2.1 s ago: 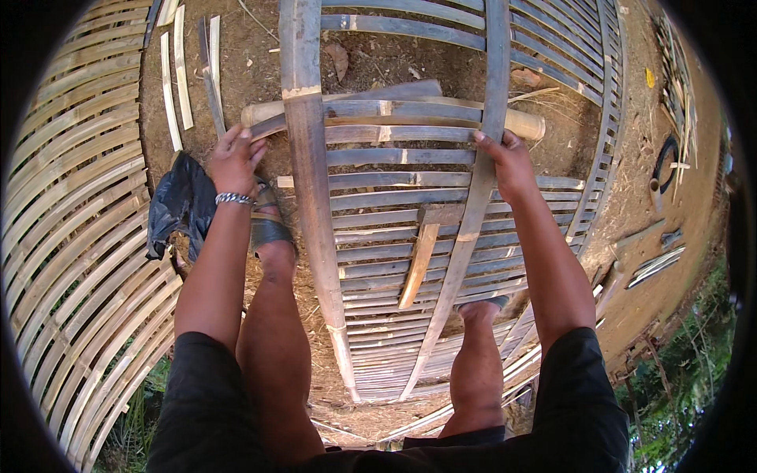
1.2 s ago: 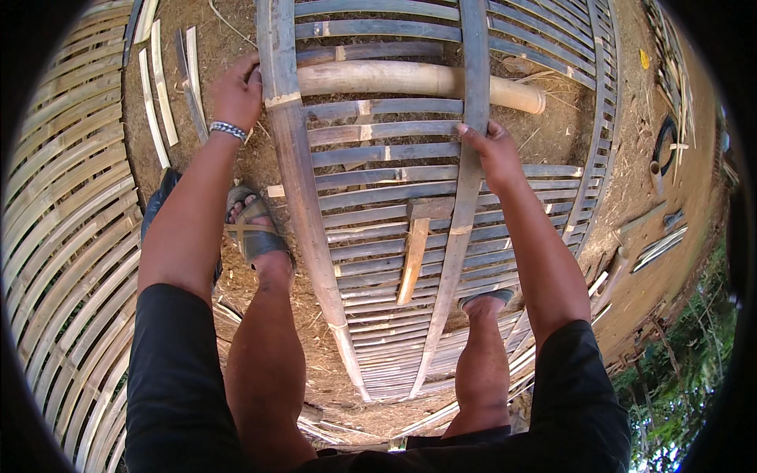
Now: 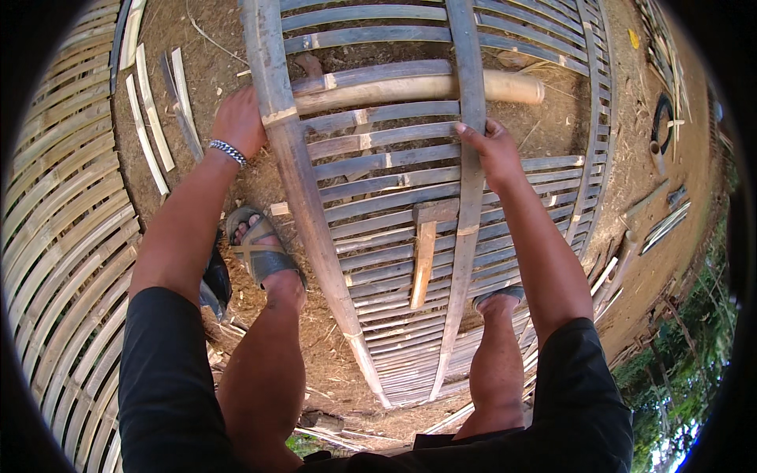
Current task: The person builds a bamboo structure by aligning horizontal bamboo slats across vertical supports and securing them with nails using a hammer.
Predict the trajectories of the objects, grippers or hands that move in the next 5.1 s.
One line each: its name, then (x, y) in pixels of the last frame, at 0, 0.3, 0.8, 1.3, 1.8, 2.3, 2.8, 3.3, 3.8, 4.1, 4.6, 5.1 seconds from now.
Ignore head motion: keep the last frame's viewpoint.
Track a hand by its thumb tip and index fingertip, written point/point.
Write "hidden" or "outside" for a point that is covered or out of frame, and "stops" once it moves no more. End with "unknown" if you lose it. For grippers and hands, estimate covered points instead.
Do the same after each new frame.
left hand: (266, 120)/(260, 92) (266, 121)/(260, 89) (264, 108)/(269, 99) (260, 114)/(264, 97) (269, 108)/(271, 100) (267, 110)/(271, 100) (259, 117)/(259, 91) (265, 121)/(256, 103) (304, 115)/(261, 108) (299, 114)/(268, 104) stops
right hand: (457, 125)/(460, 123) (456, 125)/(459, 124) (456, 125)/(459, 122) (455, 125)/(458, 123) (454, 126)/(458, 123) (454, 126)/(457, 124) (452, 126)/(457, 124) (445, 96)/(447, 67) (437, 85)/(428, 65) stops

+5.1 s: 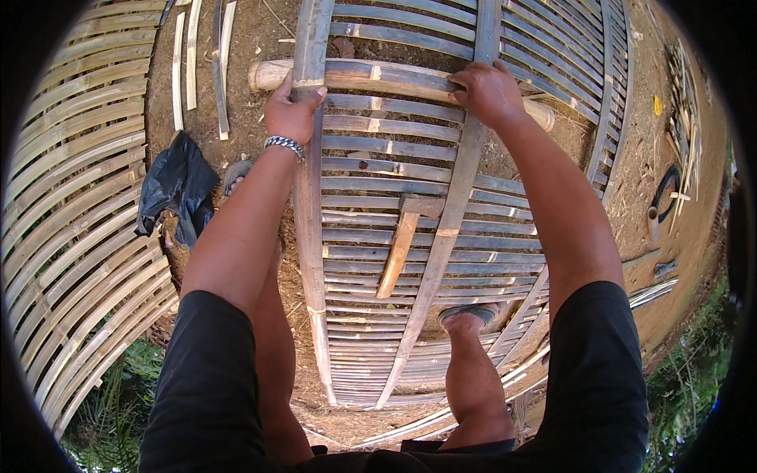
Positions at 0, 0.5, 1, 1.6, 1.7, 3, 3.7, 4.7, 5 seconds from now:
left hand: (323, 90)/(302, 71) (324, 92)/(294, 74) (325, 92)/(294, 76) (326, 93)/(296, 76) (327, 93)/(297, 75) (320, 102)/(316, 65) (322, 153)/(321, 133) outside outside
right hand: (457, 95)/(454, 79) (457, 95)/(452, 74) (481, 114)/(502, 104) (466, 99)/(485, 102) (467, 98)/(486, 102) (462, 136)/(475, 101) (486, 218)/(492, 187) (546, 471)/(537, 453) outside

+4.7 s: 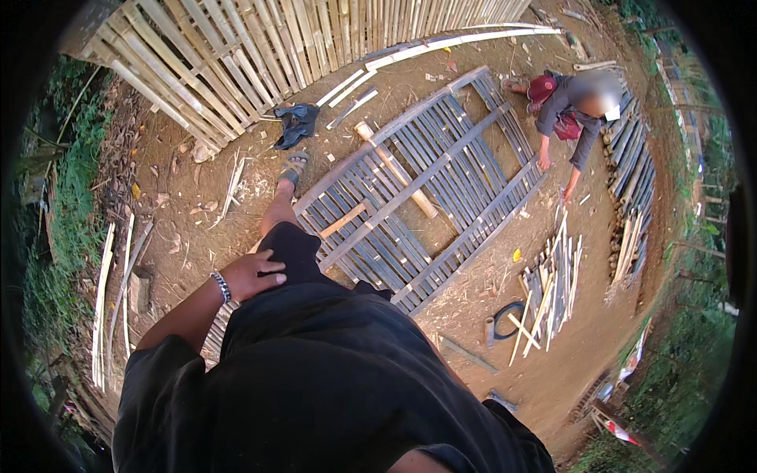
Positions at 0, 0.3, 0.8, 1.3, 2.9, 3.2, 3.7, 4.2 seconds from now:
left hand: (278, 279)/(276, 269) (270, 276)/(263, 278) (242, 230)/(236, 240) (170, 448)/outside unknown
right hand: (387, 318)/(381, 312) (385, 312)/(377, 302) (380, 292)/(377, 288) (488, 414)/(471, 387) outside outside (365, 328)/(369, 327) (398, 219)/(406, 221)

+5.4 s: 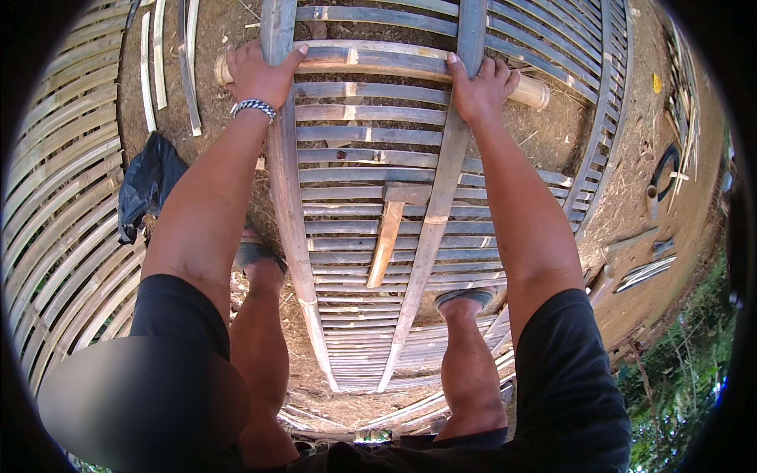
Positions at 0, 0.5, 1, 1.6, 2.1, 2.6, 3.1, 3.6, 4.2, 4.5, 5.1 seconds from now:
short dark bamboo slat: (367, 58) (374, 64) (383, 59) (346, 59) (314, 62) (312, 57) (404, 59) (352, 56) (343, 55) (341, 53) (362, 53)
left hand: (305, 52)/(259, 39) (297, 41)/(257, 39) (298, 30)/(257, 41) (309, 33)/(268, 34) (299, 26)/(264, 39) (299, 26)/(269, 39) (403, 52)/(399, 23) (427, 54)/(421, 39) (426, 58)/(422, 42) (425, 59)/(422, 40) (277, 45)/(254, 33)
right hand: (449, 59)/(485, 57) (451, 52)/(483, 50) (456, 44)/(480, 47) (361, 54)/(374, 21) (337, 52)/(350, 29) (338, 55)/(351, 31) (467, 73)/(495, 74) (451, 101)/(459, 111) (452, 98)/(458, 109) (450, 98)/(461, 109) (453, 72)/(481, 49)

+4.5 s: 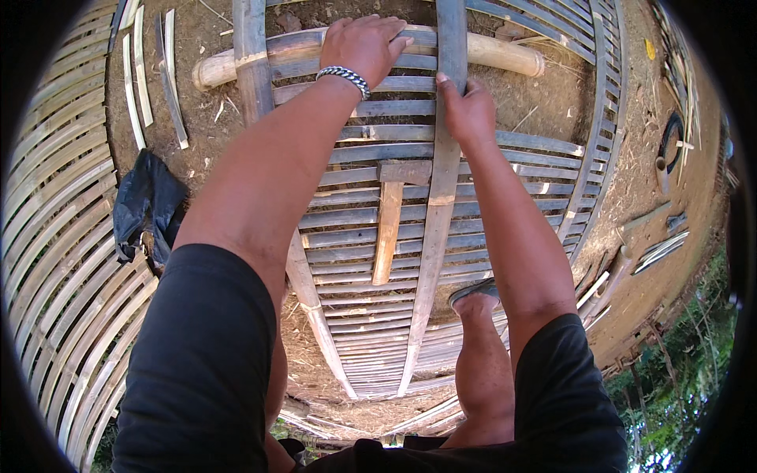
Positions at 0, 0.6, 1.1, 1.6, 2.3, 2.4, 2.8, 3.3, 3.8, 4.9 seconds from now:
short dark bamboo slat: (310, 38) (337, 39) stops
wooden-handled hammer: (389, 218) (389, 218) (389, 218) (389, 218) (389, 218) (389, 218) (396, 223) (400, 220) (403, 218) (404, 224)
left hand: (404, 39)/(400, 21) (253, 46)/(231, 39) (263, 47)/(243, 47) (268, 44)/(251, 48) (271, 49)/(252, 52) (275, 74)/(250, 66) (160, 218)/(159, 215) unknown
right hand: (437, 76)/(452, 88) (436, 48)/(461, 22) (430, 36)/(472, 17) (422, 48)/(464, 18) (425, 71)/(464, 35) (417, 81)/(451, 42) (382, 228)/(412, 192) (389, 220)/(423, 188) (392, 216)/(425, 189) (396, 213)/(426, 184)

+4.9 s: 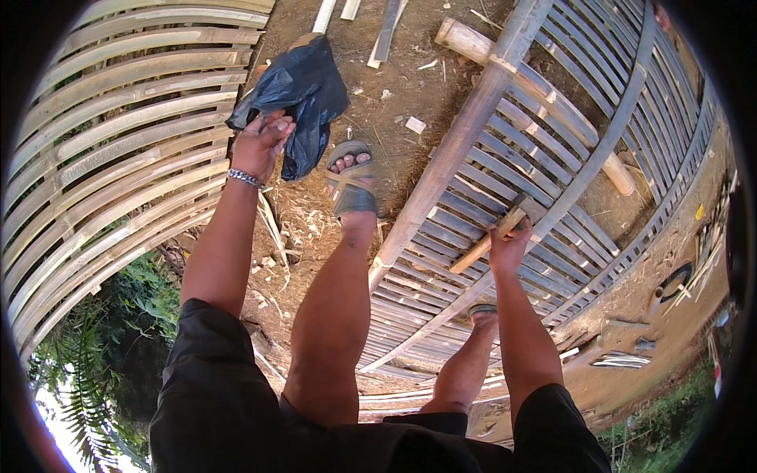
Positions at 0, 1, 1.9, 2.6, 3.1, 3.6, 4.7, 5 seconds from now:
wooden-handled hammer: (492, 238) (492, 314) (502, 356) (504, 365) (506, 377) (538, 292) (523, 139) (534, 106)
small metal nail: hidden (466, 312) (490, 342) (500, 348) (513, 360) hidden (487, 55) (490, 56)
left hand: (283, 126)/(282, 113) (468, 317)/(470, 316) (492, 340)/(494, 337) (493, 344)/(498, 337) (511, 365)/(515, 360) (519, 153)/(508, 148) (505, 57)/(502, 53) (504, 58)/(504, 55)
right hand: (491, 227)/(520, 218) (481, 305)/(476, 305) (493, 351)/(488, 351) (510, 351)/(502, 349) (522, 360)/(512, 357) (541, 274)/(546, 250) (512, 154)/(525, 139) (525, 126)/(544, 105)

